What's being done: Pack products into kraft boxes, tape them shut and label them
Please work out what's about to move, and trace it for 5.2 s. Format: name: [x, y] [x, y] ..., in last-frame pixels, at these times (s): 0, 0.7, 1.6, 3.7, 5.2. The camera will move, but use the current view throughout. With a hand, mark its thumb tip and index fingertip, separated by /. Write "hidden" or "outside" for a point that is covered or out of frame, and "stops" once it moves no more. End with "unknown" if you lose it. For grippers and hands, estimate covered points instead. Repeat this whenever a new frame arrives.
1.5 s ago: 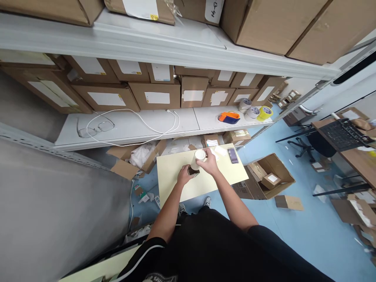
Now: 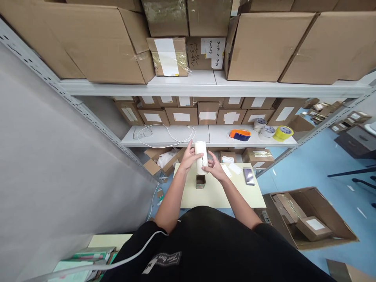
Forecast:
white cylindrical tumbler: [201, 157] [202, 156] [201, 160] [183, 171] [185, 170]
green and pink product carton: [200, 182] [200, 182] [200, 182] [185, 175] [186, 174]
left hand: [204, 153]/[191, 139] [203, 150]/[193, 139] [201, 154]/[193, 142] [186, 173]/[181, 168] [215, 177]/[215, 176]

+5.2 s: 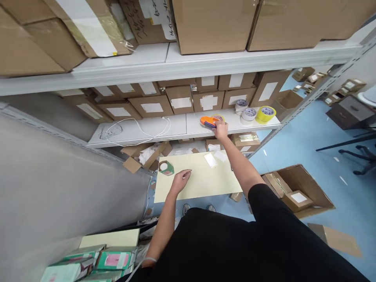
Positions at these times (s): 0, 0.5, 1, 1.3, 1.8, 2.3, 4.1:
orange and blue tape dispenser: [211, 122] [202, 153] [225, 178] [232, 182] [234, 183] stops
left hand: [190, 173]/[192, 171] [178, 172]/[177, 166] [191, 184]/[190, 179] [189, 190]/[188, 185] [179, 200]/[177, 191] [120, 280]/[111, 269] outside
right hand: [213, 127]/[213, 124] [207, 160]/[205, 158] [230, 184]/[227, 182] [235, 187]/[233, 185] [206, 184]/[207, 175] [146, 232]/[147, 214] outside

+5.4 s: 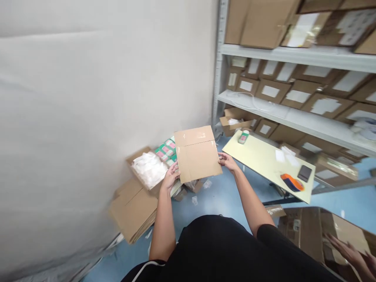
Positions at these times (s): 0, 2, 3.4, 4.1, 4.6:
kraft shipping box: [197, 154] [275, 136] [267, 135] [263, 139] [261, 139]
left hand: [181, 172]/[179, 161] [271, 135]/[265, 131] [253, 140]/[253, 141] [255, 141]/[257, 131] [253, 141]/[254, 140]
right hand: [219, 162]/[216, 154] [270, 155]/[270, 150] unknown

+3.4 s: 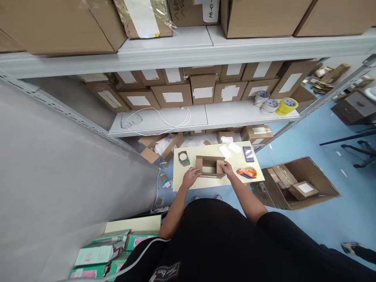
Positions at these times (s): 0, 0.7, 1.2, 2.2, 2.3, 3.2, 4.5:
orange and blue tape dispenser: [247, 172] [247, 172] [247, 172] [242, 171] [242, 171] hidden [219, 168]
kraft shipping box: [210, 166] [209, 166] [209, 167] [208, 167] [208, 169] [213, 169] [215, 173]
left hand: [200, 173]/[200, 170] [202, 168]/[196, 154] [200, 168]/[200, 164] [202, 165]/[196, 161] [201, 167]/[196, 163] [208, 166]/[200, 161] [205, 166]/[206, 166]

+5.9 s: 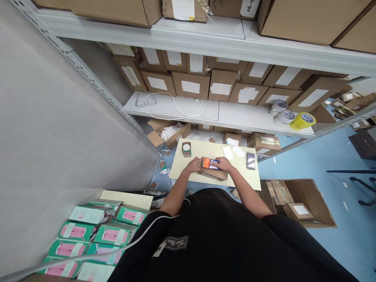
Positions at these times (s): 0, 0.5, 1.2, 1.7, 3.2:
orange and blue tape dispenser: [210, 164] [225, 169] [232, 173] [241, 173] [244, 174]
kraft shipping box: [212, 170] [213, 168] [213, 167] [214, 167] [210, 163]
left hand: [203, 171]/[205, 159] [205, 171]/[205, 158] [204, 171]/[205, 158] [205, 172]/[205, 158] [201, 171]/[197, 162]
right hand: [208, 163]/[214, 165] [223, 168]/[232, 172] [231, 171]/[235, 173] [233, 168]/[233, 170] [220, 171]/[222, 166]

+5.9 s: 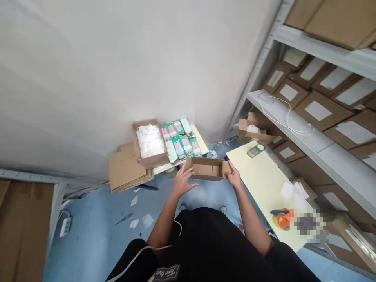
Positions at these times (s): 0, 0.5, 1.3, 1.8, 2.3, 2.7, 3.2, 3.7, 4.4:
kraft shipping box: [207, 168] [159, 176] [141, 174] [142, 176] [149, 178] [173, 175] [251, 178] [286, 184] [272, 168]
white packing paper piece: hidden hidden hidden [155, 146] [150, 177] [172, 178] [249, 180] [283, 184] hidden
left hand: [197, 184]/[196, 175] [140, 192]/[146, 193] [130, 192]/[133, 192] [129, 194]/[133, 195] [138, 195]/[141, 198] [161, 191]/[164, 193] [235, 184]/[236, 187] [268, 180]/[267, 183] [258, 163]/[260, 160]
right hand: [224, 172]/[227, 161] [181, 169]/[180, 158] [158, 157]/[154, 150] [154, 146]/[155, 147] [159, 182]/[154, 172] [184, 179]/[180, 170] [266, 189]/[267, 180] [295, 203]/[302, 198] [275, 155]/[274, 153]

